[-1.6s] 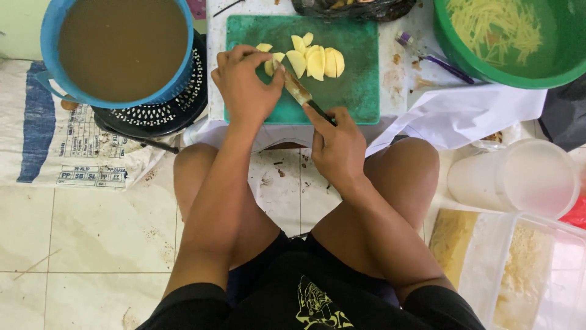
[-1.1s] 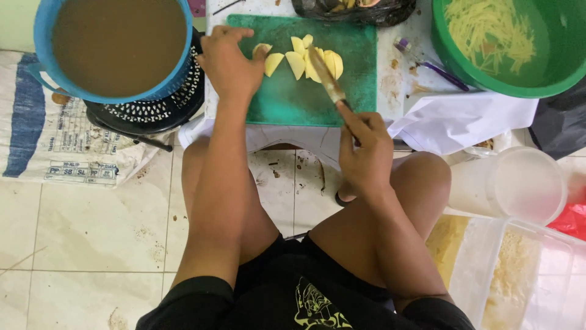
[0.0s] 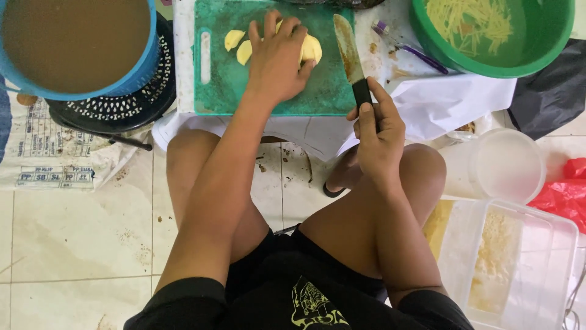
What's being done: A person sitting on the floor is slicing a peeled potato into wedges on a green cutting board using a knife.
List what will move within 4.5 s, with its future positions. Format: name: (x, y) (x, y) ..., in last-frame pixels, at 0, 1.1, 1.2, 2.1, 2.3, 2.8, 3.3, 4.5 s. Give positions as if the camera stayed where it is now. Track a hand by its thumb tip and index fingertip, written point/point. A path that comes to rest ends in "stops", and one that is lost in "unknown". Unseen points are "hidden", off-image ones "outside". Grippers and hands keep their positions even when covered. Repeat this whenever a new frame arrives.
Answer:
black-handled knife: (357, 76) (357, 74) (357, 72) (305, 101) (308, 94) (310, 68) (295, 61) (269, 87)
thick peeled potato wedge: (311, 50) (310, 61) (311, 63) (227, 33) (222, 57) (240, 71) (230, 68) (251, 71)
left hand: (307, 60)/(301, 35) (293, 64)/(307, 51) (292, 64)/(304, 55) (223, 38)/(226, 17) (214, 56)/(231, 35) (241, 71)/(252, 53) (233, 83)/(229, 61) (246, 79)/(245, 79)
right hand: (365, 109)/(369, 81) (365, 107)/(369, 79) (365, 106)/(371, 78) (325, 119)/(322, 104) (331, 109)/(326, 95) (335, 79)/(327, 64) (319, 68)/(311, 54) (282, 124)/(276, 93)

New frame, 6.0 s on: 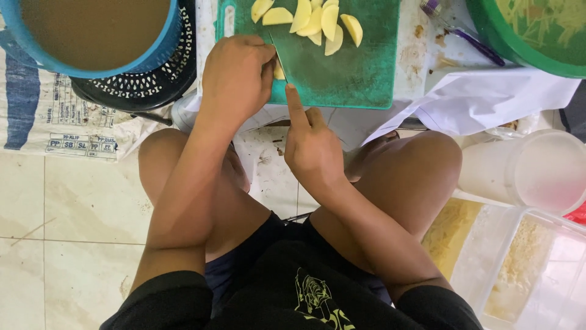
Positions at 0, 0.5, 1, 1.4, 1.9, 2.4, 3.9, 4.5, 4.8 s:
black-handled knife: (285, 78) (287, 79) (315, 94) (294, 92) (289, 92) (286, 85) (289, 91) (284, 83) (281, 78)
right hand: (295, 127)/(292, 88) (297, 126)/(294, 89) (330, 146)/(325, 111) (307, 140)/(303, 104) (299, 140)/(294, 102) (295, 134)/(293, 95) (302, 138)/(297, 100) (294, 133)/(291, 94) (291, 129)/(288, 86)

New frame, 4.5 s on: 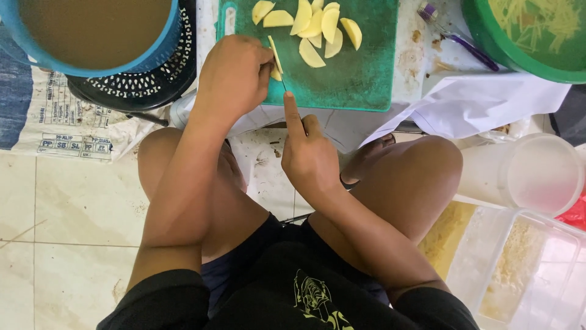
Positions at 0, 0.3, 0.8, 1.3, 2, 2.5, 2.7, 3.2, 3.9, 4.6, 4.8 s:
black-handled knife: (284, 85) (281, 80) (306, 93) (317, 93) (287, 89) (286, 89) (285, 87) (282, 89) (281, 89) (281, 85) (279, 82)
thin translucent potato slice: (275, 54) (272, 50) (286, 61) stops
half-moon potato slice: hidden hidden (299, 66) (308, 58) (315, 62) stops
left hand: (263, 68)/(262, 72) (265, 65)/(260, 74) (266, 68)/(261, 74) (292, 80)/(304, 61) (265, 75)/(265, 72) (267, 72)/(266, 71) (268, 72)/(267, 73) (267, 73)/(264, 76) (265, 71)/(264, 73) (259, 72)/(258, 76) (258, 72)/(261, 74)
right hand: (293, 134)/(291, 96) (290, 131)/(287, 88) (320, 139)/(316, 105) (329, 132)/(319, 103) (298, 138)/(294, 100) (296, 138)/(294, 99) (295, 137)/(293, 98) (289, 140)/(288, 100) (290, 141)/(288, 100) (288, 137)/(289, 96) (287, 133)/(285, 91)

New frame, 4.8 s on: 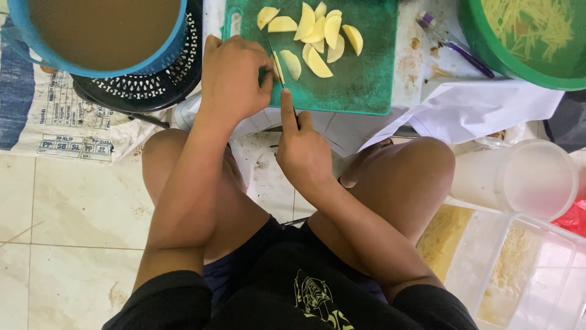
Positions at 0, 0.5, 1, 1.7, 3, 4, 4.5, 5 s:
black-handled knife: (283, 84) (294, 101) (331, 94) (307, 100) (284, 87) (311, 87) (315, 84) (319, 86)
thick peeled potato wedge: (275, 68) (277, 70) (283, 73) (269, 65) (276, 74) (276, 74) (277, 52) (292, 47)
half-moon potato slice: hidden (279, 66) (306, 65) stops
left hand: (263, 74)/(265, 77) (268, 78)/(272, 58) (274, 84)/(279, 75) (267, 73)/(261, 80) (265, 71)/(267, 83) (265, 73)/(265, 80) (284, 61)/(286, 57) (297, 55)/(294, 40)
right hand: (290, 134)/(289, 93) (309, 151)/(304, 114) (344, 141)/(342, 106) (319, 142)/(316, 108) (293, 140)/(292, 99) (325, 133)/(315, 100) (330, 122)/(313, 91) (333, 122)/(318, 96)

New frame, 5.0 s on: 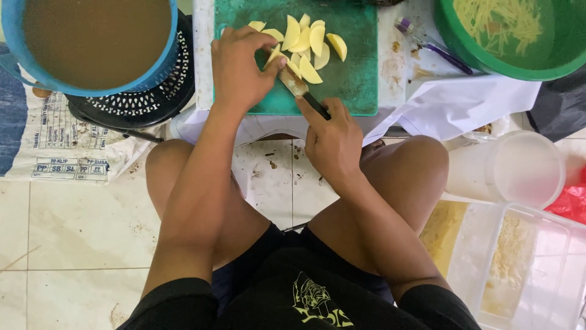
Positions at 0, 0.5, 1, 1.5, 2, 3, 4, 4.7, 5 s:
black-handled knife: (301, 91) (353, 99) (369, 84) (373, 84) (312, 112) (319, 97) (297, 102) (286, 101) (285, 99)
thick peeled potato wedge: (273, 55) (262, 49) stops
peeled potato wedge: (338, 46) (338, 46) (338, 46) (332, 35) (260, 45) (264, 76) (274, 79) (277, 82) (278, 83)
left hand: (279, 62)/(275, 48) (278, 43)/(273, 27) (321, 54)/(335, 39) (321, 36)/(328, 30) (246, 50)/(251, 40) (276, 90)/(272, 80) (267, 87)/(266, 82) stops
right hand: (318, 125)/(301, 100) (361, 128)/(359, 98) (375, 120)/(380, 91) (380, 119)/(384, 90) (330, 138)/(325, 111) (334, 125)/(329, 99) (309, 138)/(307, 103) (300, 145)/(296, 109) (296, 143)/(295, 108)

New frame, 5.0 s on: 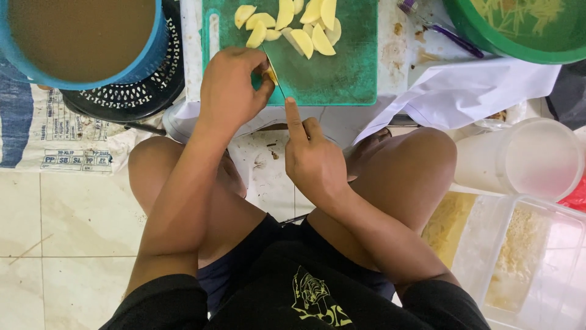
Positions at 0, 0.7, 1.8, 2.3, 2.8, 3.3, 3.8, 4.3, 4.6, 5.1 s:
black-handled knife: (282, 92) (282, 92) (301, 103) (311, 100) (317, 96) (312, 93) (285, 92) (280, 90) (277, 90) (276, 87)
half-moon potato slice: hidden hidden (287, 66) (291, 62) (298, 53) (306, 54) stops
left hand: (265, 82)/(262, 75) (261, 82)/(265, 73) (263, 81)/(264, 72) (270, 82)/(283, 70) (267, 81)/(285, 60) (264, 79)/(259, 64) (262, 80)/(259, 75) stops
right hand: (295, 138)/(292, 101) (293, 136)/(291, 99) (315, 145)/(313, 112) (328, 138)/(313, 109) (330, 135)/(317, 107) (322, 132)/(322, 99) (297, 134)/(296, 96) (294, 138)/(288, 99) (285, 140)/(284, 98) (287, 139)/(283, 97)

